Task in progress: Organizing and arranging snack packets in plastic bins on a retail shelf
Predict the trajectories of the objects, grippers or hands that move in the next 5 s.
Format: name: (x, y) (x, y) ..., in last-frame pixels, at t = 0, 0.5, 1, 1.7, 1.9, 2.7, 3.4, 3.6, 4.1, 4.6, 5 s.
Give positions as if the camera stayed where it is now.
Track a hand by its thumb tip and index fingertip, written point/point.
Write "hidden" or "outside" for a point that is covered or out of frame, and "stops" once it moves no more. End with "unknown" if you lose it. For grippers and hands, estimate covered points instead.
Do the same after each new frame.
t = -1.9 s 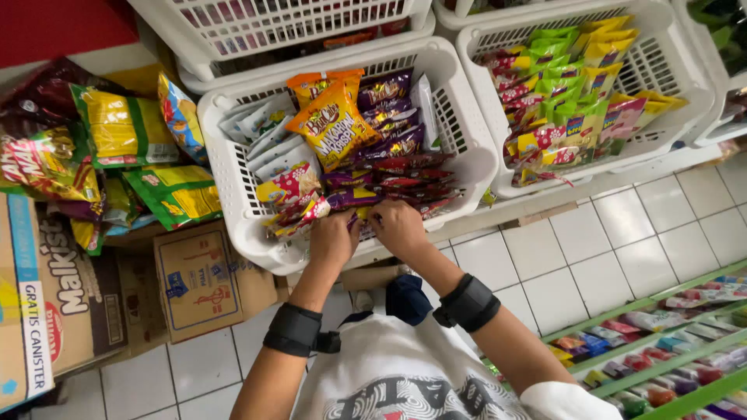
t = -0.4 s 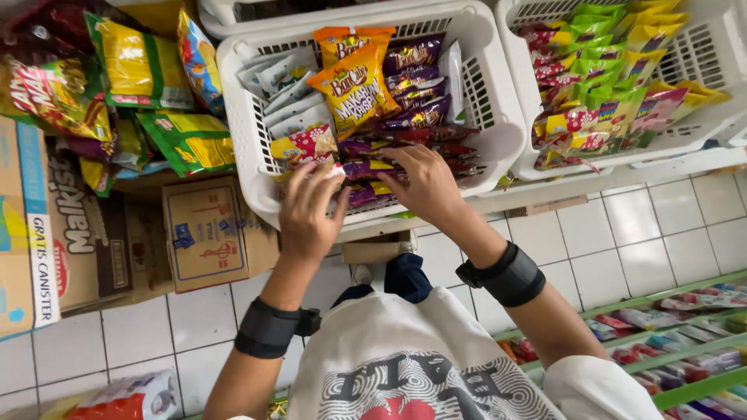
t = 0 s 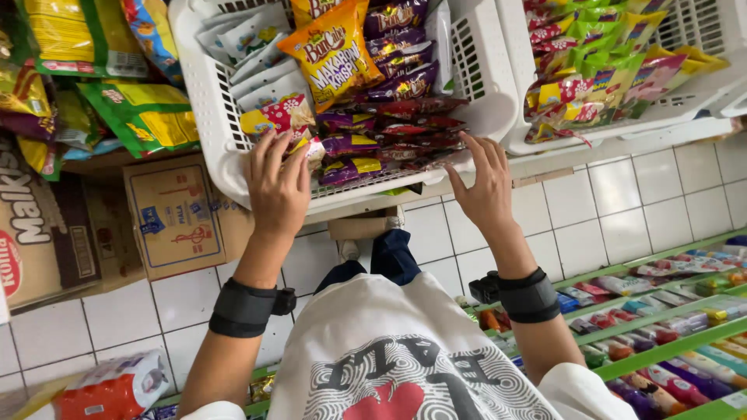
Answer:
left hand: (303, 162)/(304, 147) (403, 161)/(403, 138) (404, 144)/(406, 132) (415, 155)/(414, 142) (426, 152)/(417, 141) (404, 121)/(399, 104) (384, 105)/(389, 97) (382, 113)/(386, 109) (393, 113)/(384, 119) (382, 115)/(381, 119) (392, 119)/(381, 99)
right hand: (449, 166)/(463, 132) (464, 162)/(464, 154) (475, 143)/(466, 139) (456, 151)/(460, 150) (456, 153)/(460, 140) (453, 94)/(455, 67) (435, 101)/(423, 95) (431, 104)/(429, 105) (424, 108)/(423, 110) (424, 109)/(419, 104) (418, 78)/(428, 66)

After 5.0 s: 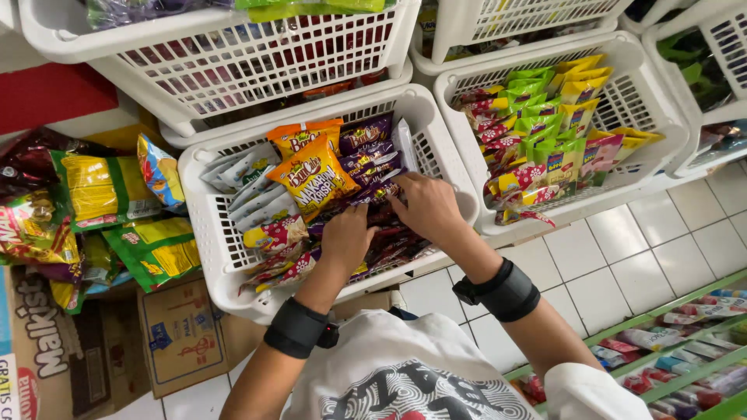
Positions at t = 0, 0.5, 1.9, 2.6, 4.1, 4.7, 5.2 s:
green and white snack stick packet: (405, 147) (408, 156) (388, 235) (391, 193) (61, 212) (82, 208) (82, 208)
left hand: (374, 228)/(362, 212) (368, 255)/(352, 228) (386, 208)/(372, 193) (403, 226)/(390, 216) (95, 234)/(33, 223) (106, 247)/(80, 237) (327, 226)/(315, 209)
right hand: (390, 198)/(397, 186) (372, 146)/(399, 159) (436, 249)/(424, 205) (415, 218)/(401, 207) (364, 245)/(367, 222) (393, 233)/(391, 207) (414, 220)/(417, 192)

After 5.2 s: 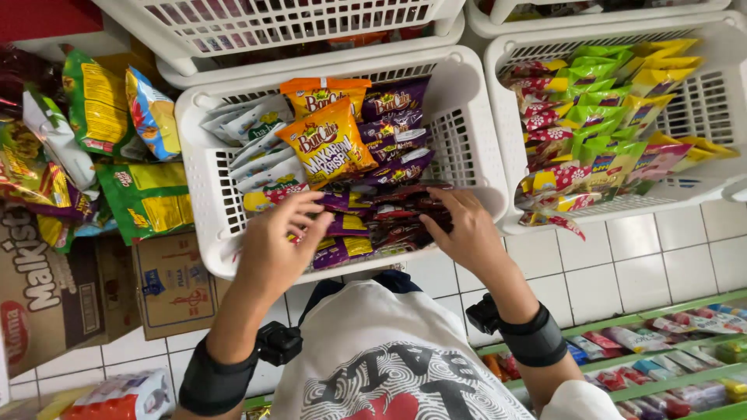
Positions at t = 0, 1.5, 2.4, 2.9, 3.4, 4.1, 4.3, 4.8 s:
dark red BonCabe packet: hidden hidden (416, 218) (414, 213) (405, 194) (419, 223) (419, 222) (424, 229)
left hand: (329, 218)/(318, 195) (403, 231)/(392, 213) (392, 238)/(390, 233) (400, 216)/(393, 215) (386, 208)/(381, 208) (398, 204)/(401, 205) (390, 206)/(396, 217) (397, 217)/(397, 211)
right hand: (425, 219)/(434, 188) (439, 218)/(433, 205) (450, 227)/(448, 225) (443, 221)/(441, 220) (443, 223)/(439, 204) (439, 248)/(431, 215) (444, 248)/(438, 225) (450, 242)/(443, 232)

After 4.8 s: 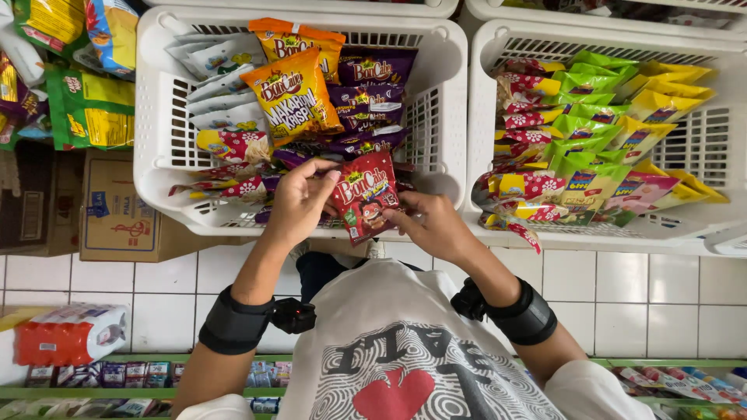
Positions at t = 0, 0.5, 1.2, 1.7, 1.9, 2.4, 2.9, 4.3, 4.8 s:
dark red BonCabe packet: (365, 196) (363, 220) (356, 172) (394, 181) (398, 177) (401, 180) (394, 184) (364, 160) (313, 116)
left hand: (337, 175)/(342, 172) (359, 227)/(356, 210) (332, 173)/(329, 162) (388, 184)/(399, 176) (384, 178)/(396, 170) (392, 176)/(392, 176) (390, 171)/(393, 168) (326, 154)/(327, 155) (300, 121)/(297, 102)
right hand: (387, 216)/(387, 205) (383, 235)/(389, 211) (385, 233)/(397, 192) (386, 234)/(405, 196) (395, 228)/(410, 198) (390, 232)/(409, 190) (385, 233)/(407, 190) (387, 185)/(392, 179) (397, 185)/(398, 185)

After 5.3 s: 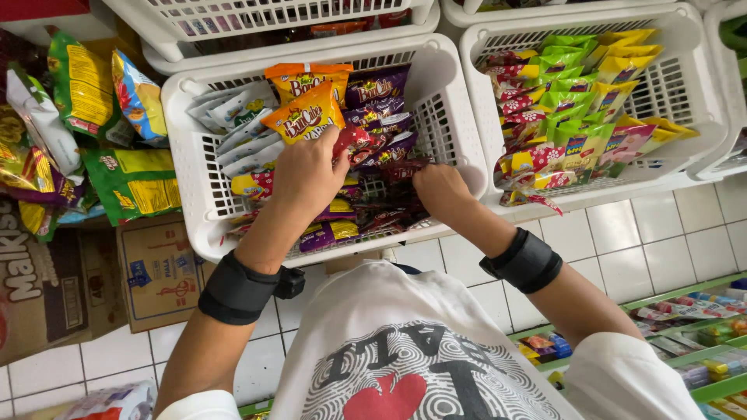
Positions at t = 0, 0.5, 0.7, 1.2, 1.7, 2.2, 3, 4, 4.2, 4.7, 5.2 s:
dark red BonCabe packet: (354, 144) (359, 148) (358, 148) (356, 152) (358, 154) (382, 179) (395, 185) hidden hidden hidden hidden
left hand: (348, 150)/(339, 137) (351, 155)/(342, 141) (351, 158)/(339, 145) (347, 161)/(336, 151) (347, 161)/(336, 148) (359, 188)/(352, 178) (366, 199)/(365, 200) (370, 223)/(375, 211) (352, 239)/(360, 209) (280, 293)/(284, 266) (280, 328)/(266, 328)
right hand: (427, 190)/(427, 189) (407, 186)/(401, 157) (415, 177)/(413, 176) (408, 175)/(408, 171) (404, 168)/(409, 172) (405, 214)/(407, 190) (412, 215)/(412, 191) (435, 205)/(437, 183) (434, 206)/(436, 185) (439, 249)/(448, 232) (443, 312)/(445, 299)

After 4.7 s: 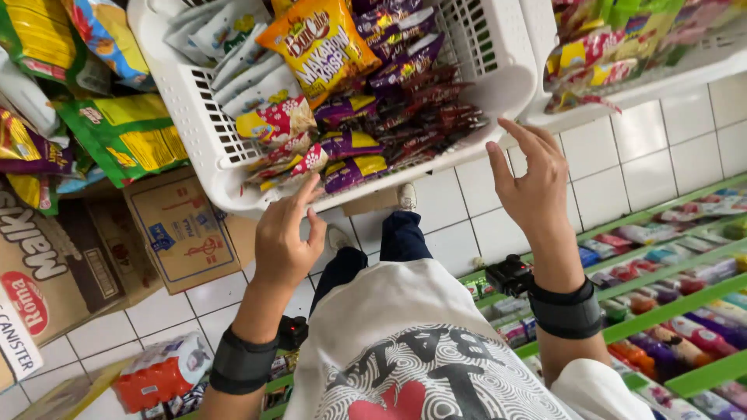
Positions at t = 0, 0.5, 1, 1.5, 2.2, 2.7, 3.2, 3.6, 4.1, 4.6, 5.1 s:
purple Kulit Pangsit packet: hidden hidden hidden hidden hidden hidden outside (372, 340) (500, 207) (465, 279) (461, 268)
left hand: (311, 209)/(313, 173) (315, 246)/(299, 248) (314, 282)/(305, 270) outside unknown
right hand: (491, 144)/(503, 121) (498, 216)/(499, 201) (458, 221)/(464, 213) (296, 303)/(289, 264) unknown

